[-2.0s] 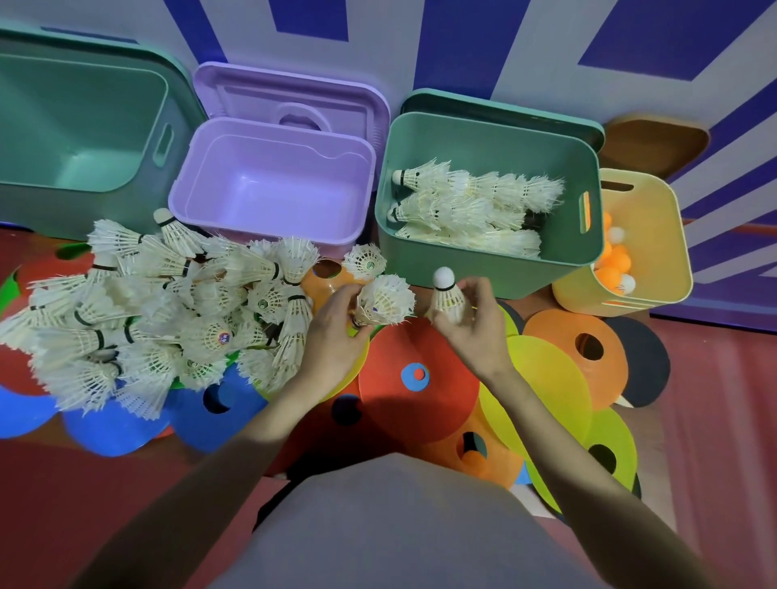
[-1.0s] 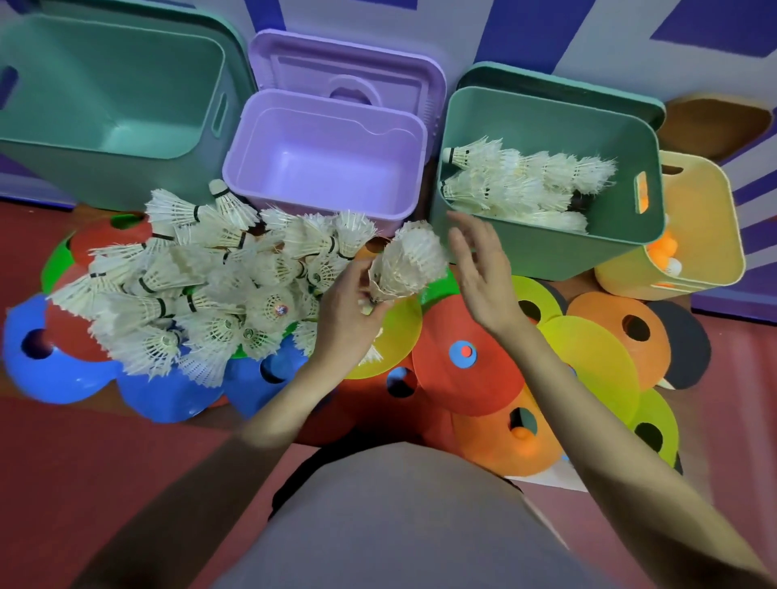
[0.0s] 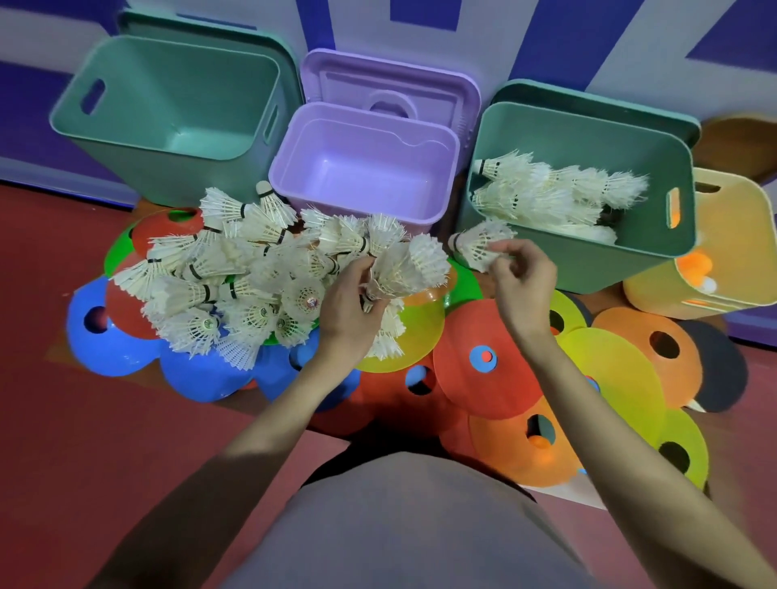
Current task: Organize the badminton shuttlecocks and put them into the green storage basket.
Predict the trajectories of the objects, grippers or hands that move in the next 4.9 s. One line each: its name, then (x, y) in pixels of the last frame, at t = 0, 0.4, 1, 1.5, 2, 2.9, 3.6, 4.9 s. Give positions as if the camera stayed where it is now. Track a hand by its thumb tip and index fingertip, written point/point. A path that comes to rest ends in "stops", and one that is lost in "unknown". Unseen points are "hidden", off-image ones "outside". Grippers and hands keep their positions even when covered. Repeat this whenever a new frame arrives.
stack of white shuttlecocks: (406, 267) (417, 290) (444, 316) (360, 272) (313, 238) (432, 201) (587, 178) (534, 205)
white feather shuttlecock: (480, 244) (503, 272) (485, 300) hidden hidden hidden hidden hidden
white feather shuttlecock: (384, 233) (384, 233) (384, 233) (388, 233) (392, 234) (481, 192) hidden hidden
left hand: (389, 295)/(379, 263) (399, 324)/(388, 292) (430, 353)/(416, 316) (364, 315)/(350, 270) (296, 287)/(291, 244) (395, 243)/(395, 196) (550, 198)/(554, 158) (506, 197)/(517, 193)
right hand: (501, 264)/(487, 250) (521, 281)/(518, 271) (501, 313)/(489, 299) (387, 239)/(368, 253) (381, 249)/(395, 231) (490, 204)/(488, 204) (633, 185)/(631, 176) (545, 215)/(551, 204)

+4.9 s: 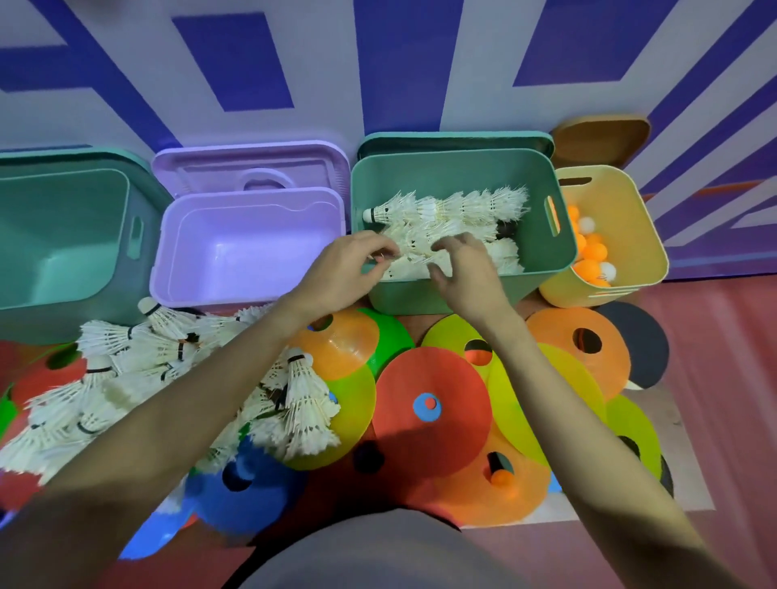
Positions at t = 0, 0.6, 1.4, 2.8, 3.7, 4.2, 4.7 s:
stack of white shuttlecocks: (305, 386) (303, 388) (305, 387) (252, 363) (411, 286) (517, 208) (509, 209)
white feather shuttlecock: (311, 431) (311, 431) (331, 416) hidden hidden hidden hidden
white feather shuttlecock: hidden hidden hidden (317, 421) (436, 285) hidden hidden
left hand: (386, 261)/(397, 253) (269, 390)/(294, 361) (289, 411)/(299, 371) (239, 396)/(233, 343) (403, 329)/(388, 266) (489, 242)/(497, 200) (485, 238)/(489, 200)
right hand: (431, 265)/(435, 250) (293, 416)/(333, 368) (346, 392)/(335, 394) (333, 409)/(331, 393) (458, 303)/(456, 290) (559, 231)/(552, 218) (544, 217)/(542, 200)

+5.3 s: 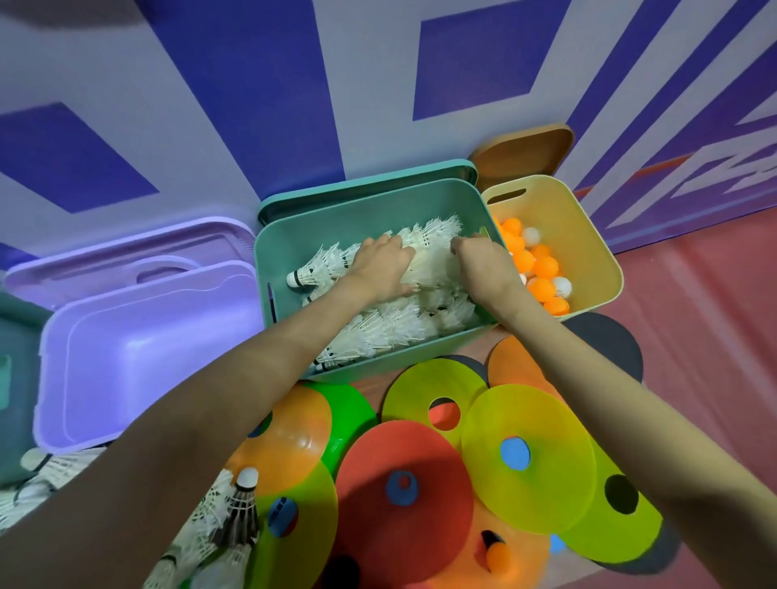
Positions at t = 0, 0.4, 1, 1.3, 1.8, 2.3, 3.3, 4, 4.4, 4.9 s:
stack of white shuttlecocks: (431, 261) (418, 279) (419, 295) (419, 295) (419, 295) (419, 295) hidden hidden hidden hidden
stack of white shuttlecocks: hidden hidden (161, 578) (161, 578) (161, 578) outside outside outside outside outside
white feather shuttlecock: hidden hidden hidden hidden hidden hidden (121, 518) (80, 536) outside hidden
left hand: (413, 285)/(404, 261) (395, 276)/(394, 247) (218, 424)/(222, 396) (139, 535)/(144, 508) outside/(156, 549) outside/(95, 563) outside/(3, 587) outside/(35, 576) outside/(56, 582) outside/(42, 569)
right hand: (477, 262)/(461, 255) (452, 279)/(456, 266) (315, 438)/(297, 412) (257, 537)/(245, 498) (197, 550)/(213, 552) (193, 536)/(205, 547) (147, 532)/(127, 495) (105, 550)/(112, 553) outside outside/(217, 582)

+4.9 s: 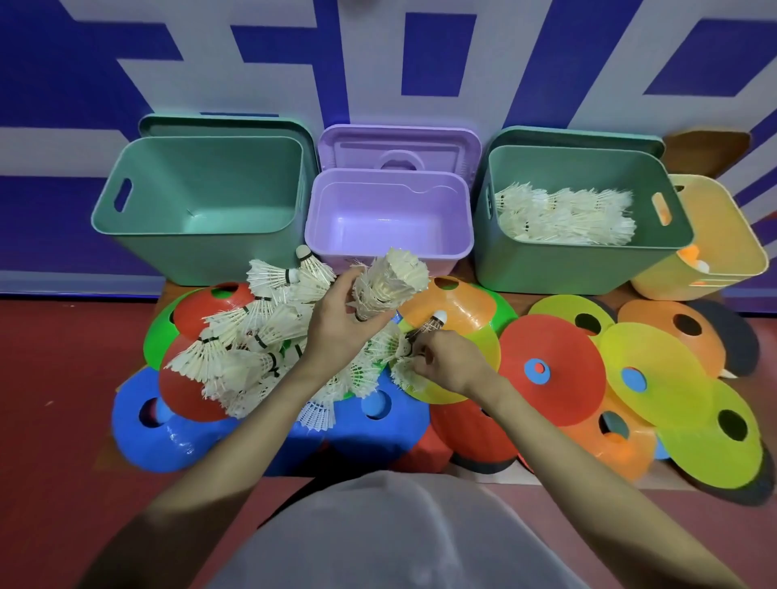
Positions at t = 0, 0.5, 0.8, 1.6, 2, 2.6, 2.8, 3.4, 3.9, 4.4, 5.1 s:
stack of white shuttlecocks: (388, 283) (413, 282) (459, 278) (654, 194) (676, 205) (623, 227) (618, 229) (600, 230) (600, 230) (600, 230) hidden
white feather shuttlecock: (409, 370) (451, 343) (557, 260) hidden hidden hidden hidden hidden hidden hidden hidden
black feather shuttlecock: (425, 332) (425, 332) (425, 332) (425, 332) (425, 332) (425, 332) (425, 332) (425, 332) (425, 332) (425, 332) (440, 361)
left hand: (393, 312)/(373, 275) (418, 310)/(402, 271) (462, 306)/(448, 262) (637, 223)/(618, 190) (649, 234)/(642, 209) (608, 251)/(600, 232) (601, 254)/(592, 238) (568, 219)/(571, 203) (434, 275)/(442, 267) (402, 339)/(403, 316) (380, 346)/(393, 326)
right hand: (413, 361)/(423, 358) (476, 333)/(474, 336) (587, 266)/(591, 269) (718, 207)/(704, 202) (706, 207)/(701, 207) (668, 229)/(658, 202) (664, 233)/(647, 229) (606, 234)/(609, 225) (499, 304)/(478, 283) (445, 346)/(422, 329) (459, 366)/(452, 345)

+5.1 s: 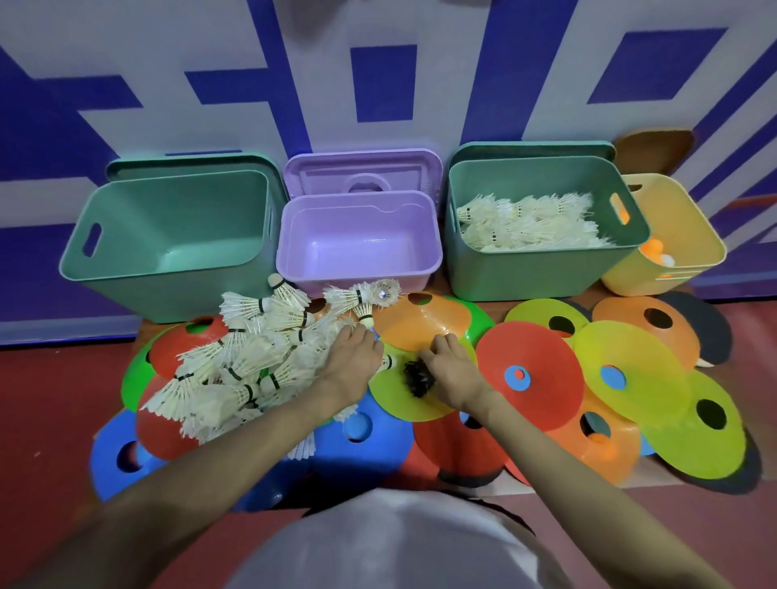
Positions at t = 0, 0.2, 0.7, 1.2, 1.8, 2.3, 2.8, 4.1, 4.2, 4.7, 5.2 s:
black feather shuttlecock: (419, 376) (432, 354) (438, 332) (442, 319) (356, 319) (283, 329) (296, 338) (307, 337) (308, 337) (319, 332) (298, 326)
stack of white shuttlecocks: (379, 362) (381, 360) (389, 340) (374, 335) (334, 333) (273, 345) (282, 349) (307, 333) (308, 334) (325, 327) (304, 319)
white feather shuttlecock: hidden hidden hidden hidden hidden (349, 335) (344, 307) (320, 322) (322, 324) hidden hidden
white feather shuttlecock: hidden hidden hidden hidden hidden hidden (344, 355) (383, 349) (389, 336) (346, 313) hidden
left hand: (356, 368)/(368, 346) (380, 371)/(381, 340) (412, 355)/(390, 312) (391, 351)/(372, 314) (358, 350)/(335, 305) (297, 356)/(280, 333) (296, 364)/(269, 328) (306, 364)/(286, 323) (305, 364)/(287, 324) (316, 361)/(298, 318) (307, 352)/(285, 308)
right hand: (437, 380)/(429, 360) (439, 372)/(444, 346) (437, 354)/(451, 324) (428, 337)/(453, 300) (356, 345)/(350, 343) (361, 381)/(353, 351) (353, 324)/(351, 328) (397, 352)/(396, 344) (407, 341)/(403, 330) (371, 331)/(362, 326) (331, 322)/(334, 292)

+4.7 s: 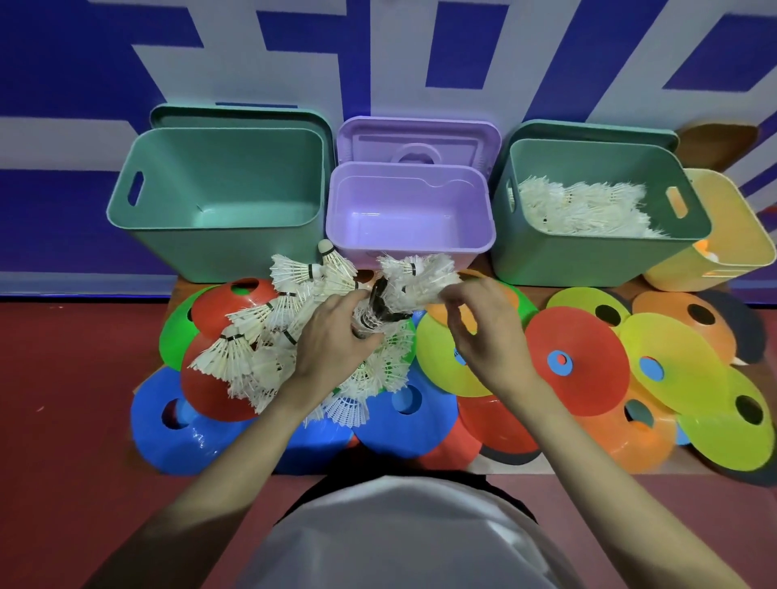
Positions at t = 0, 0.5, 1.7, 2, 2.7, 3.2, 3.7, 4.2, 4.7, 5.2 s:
black feather shuttlecock: (385, 301) (365, 293) (425, 263) (511, 253) (590, 193) (578, 223) (564, 230) stops
stack of white shuttlecocks: (398, 295) (378, 286) (439, 259) (532, 252) (615, 185) (598, 222) (584, 229) (595, 225) stops
white feather shuttlecock: hidden hidden (531, 245) (570, 244) hidden hidden hidden hidden hidden hidden
left hand: (384, 329)/(365, 285) (376, 320)/(353, 273) (426, 292)/(410, 248) (496, 281)/(496, 234) (585, 212)/(575, 176) (569, 236)/(564, 212) (551, 234)/(554, 220) (520, 231)/(522, 221) (387, 298)/(390, 277) (385, 309)/(371, 269)
right hand: (452, 303)/(444, 296) (414, 290)/(419, 259) (561, 237)/(562, 248) (585, 243)/(588, 250) (690, 165)/(674, 170) (634, 223)/(636, 199) (616, 226)/(609, 205) (576, 257)/(572, 234) (468, 307)/(461, 285) (414, 293)/(385, 262)

